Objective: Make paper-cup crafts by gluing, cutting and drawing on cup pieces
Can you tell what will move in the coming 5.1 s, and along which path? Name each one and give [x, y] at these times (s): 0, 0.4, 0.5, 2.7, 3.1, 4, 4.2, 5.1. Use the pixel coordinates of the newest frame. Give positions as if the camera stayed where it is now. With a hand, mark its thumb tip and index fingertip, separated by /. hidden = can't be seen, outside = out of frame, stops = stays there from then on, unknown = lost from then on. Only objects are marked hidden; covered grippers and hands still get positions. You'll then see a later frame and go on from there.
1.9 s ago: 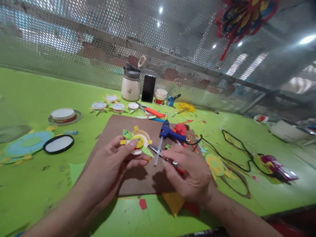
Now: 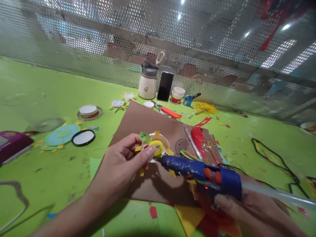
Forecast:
paper-cup turtle with green head: [156, 145] [158, 147] [158, 148] [170, 160] [172, 161] stops
blue hot glue gun: hidden [203, 172] [204, 172] [253, 164] [224, 182] [213, 174] stops
small yellow round cap: [156, 147] [158, 149] [158, 149] [170, 160] [172, 163] stops
left hand: [161, 147]/[153, 146] [162, 149]/[155, 149] [162, 149]/[154, 149] [175, 161]/[168, 159] [178, 162]/[170, 158] [181, 164]/[173, 161] [182, 165]/[172, 161] [179, 164]/[173, 162]

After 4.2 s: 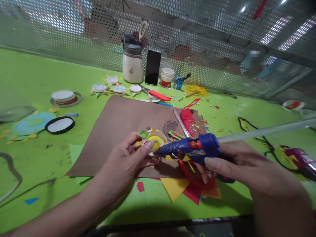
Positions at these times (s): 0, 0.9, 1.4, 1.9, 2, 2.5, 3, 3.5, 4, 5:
paper-cup turtle with green head: [155, 142] [154, 142] [154, 142] [152, 139] [152, 140] [153, 140] [150, 137] [137, 129] [136, 130] [145, 132]
blue hot glue gun: [193, 148] [192, 149] [195, 152] [202, 108] [191, 112] [180, 117] [177, 122] stops
small yellow round cap: [155, 143] [154, 143] [154, 142] [151, 140] [152, 141] [153, 141] [150, 138] [136, 130] [136, 132] [145, 133]
small yellow paper leg piece: hidden hidden hidden hidden hidden hidden [154, 166] [152, 160] [153, 157] [155, 151]
left hand: [162, 142]/[154, 141] [160, 142]/[155, 142] [156, 141]/[152, 141] [154, 141]/[151, 140] [154, 141]/[151, 140] [153, 142]/[151, 142] [150, 140]/[149, 139] [139, 132]/[137, 131] [139, 132]/[136, 130] [143, 135]/[150, 128]
right hand: [202, 162]/[208, 178] [201, 161]/[208, 181] [207, 166]/[214, 187] [206, 121]/[202, 112] [198, 122]/[192, 113] [193, 121]/[180, 116] [163, 166]/[164, 170] [158, 167]/[158, 169] [162, 167]/[160, 171] [159, 153]/[154, 160]

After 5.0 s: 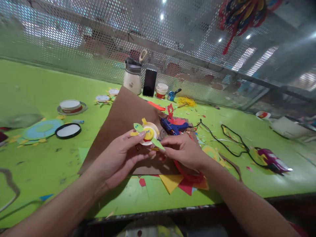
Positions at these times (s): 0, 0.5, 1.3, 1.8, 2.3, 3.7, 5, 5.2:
paper-cup turtle with green head: [149, 134] [150, 136] [146, 134] [152, 138] [153, 139] [153, 141] [156, 142] [157, 143]
small yellow round cap: [148, 134] [149, 136] [146, 134] [152, 139] [153, 141] [153, 142] [156, 143] [156, 143]
left hand: [147, 136]/[152, 131] [148, 137]/[151, 135] [147, 135]/[148, 134] [156, 140]/[151, 138] [161, 141]/[154, 139] [157, 142]/[152, 143] [159, 143]/[155, 146] [160, 144]/[155, 144]
right hand: [159, 151]/[155, 156] [160, 154]/[161, 161] [164, 156]/[163, 157] [163, 155]/[155, 153] [159, 158]/[153, 158] [162, 162]/[154, 154] [164, 167]/[155, 155] [164, 166]/[154, 155]

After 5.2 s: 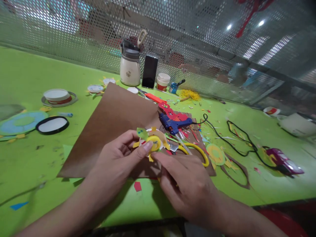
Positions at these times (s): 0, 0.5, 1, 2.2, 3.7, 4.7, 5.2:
paper-cup turtle with green head: [154, 143] [154, 142] [149, 135] [153, 142] [154, 144] [151, 144] [150, 144]
small yellow round cap: [154, 144] [154, 144] [149, 137] [153, 143] [153, 147] [149, 146] [148, 145]
small yellow paper leg piece: [150, 158] [150, 160] [150, 153] hidden [150, 162] [145, 163] [142, 162]
left hand: [158, 145]/[152, 144] [161, 152]/[152, 147] [155, 141]/[149, 138] [159, 146]/[154, 139] [159, 156]/[153, 144] [158, 147]/[154, 139] [157, 142]/[158, 139]
right hand: [163, 172]/[151, 158] [161, 173]/[149, 156] [164, 163]/[156, 163] [149, 162]/[164, 185] [141, 170]/[156, 163] [160, 146]/[161, 153] [163, 146]/[162, 152]

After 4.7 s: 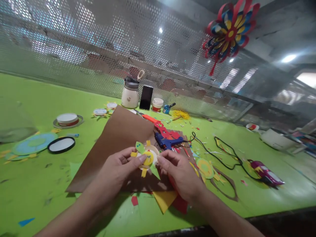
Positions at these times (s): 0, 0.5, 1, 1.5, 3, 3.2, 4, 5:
paper-cup turtle with green head: [149, 157] [148, 157] [153, 171] [155, 178] [151, 166] [155, 174] [156, 170] [147, 163]
small yellow round cap: [148, 159] [147, 158] [154, 171] [155, 177] [148, 165] [152, 172] hidden hidden
small yellow paper leg piece: [144, 172] [142, 172] [146, 186] [147, 191] [140, 176] [144, 184] hidden hidden
left hand: [154, 158]/[152, 153] [153, 155]/[155, 153] [161, 173]/[156, 172] [163, 180]/[156, 180] [154, 167]/[152, 162] [163, 177]/[158, 172] unknown
right hand: [156, 158]/[157, 165] [158, 158]/[157, 164] [154, 156]/[157, 161] [151, 164]/[153, 155] [172, 135]/[168, 138] [166, 150]/[164, 152] [158, 155]/[162, 160] [150, 166]/[149, 160]

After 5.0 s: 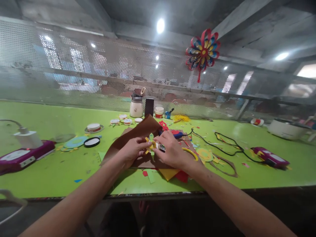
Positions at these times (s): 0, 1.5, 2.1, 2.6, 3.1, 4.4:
paper-cup turtle with green head: [151, 145] [144, 141] [142, 140] [141, 136] [140, 132] [136, 132]
small yellow round cap: hidden [165, 135] [155, 138] stops
small yellow paper leg piece: hidden [139, 147] [137, 146] hidden hidden [132, 138]
left hand: [156, 144]/[152, 143] [144, 135]/[144, 136] [141, 140]/[141, 138] unknown
right hand: [154, 147]/[153, 144] [162, 136]/[164, 136] [157, 131]/[158, 127] [177, 120]/[177, 120] [170, 128]/[170, 129] [161, 124]/[162, 123]

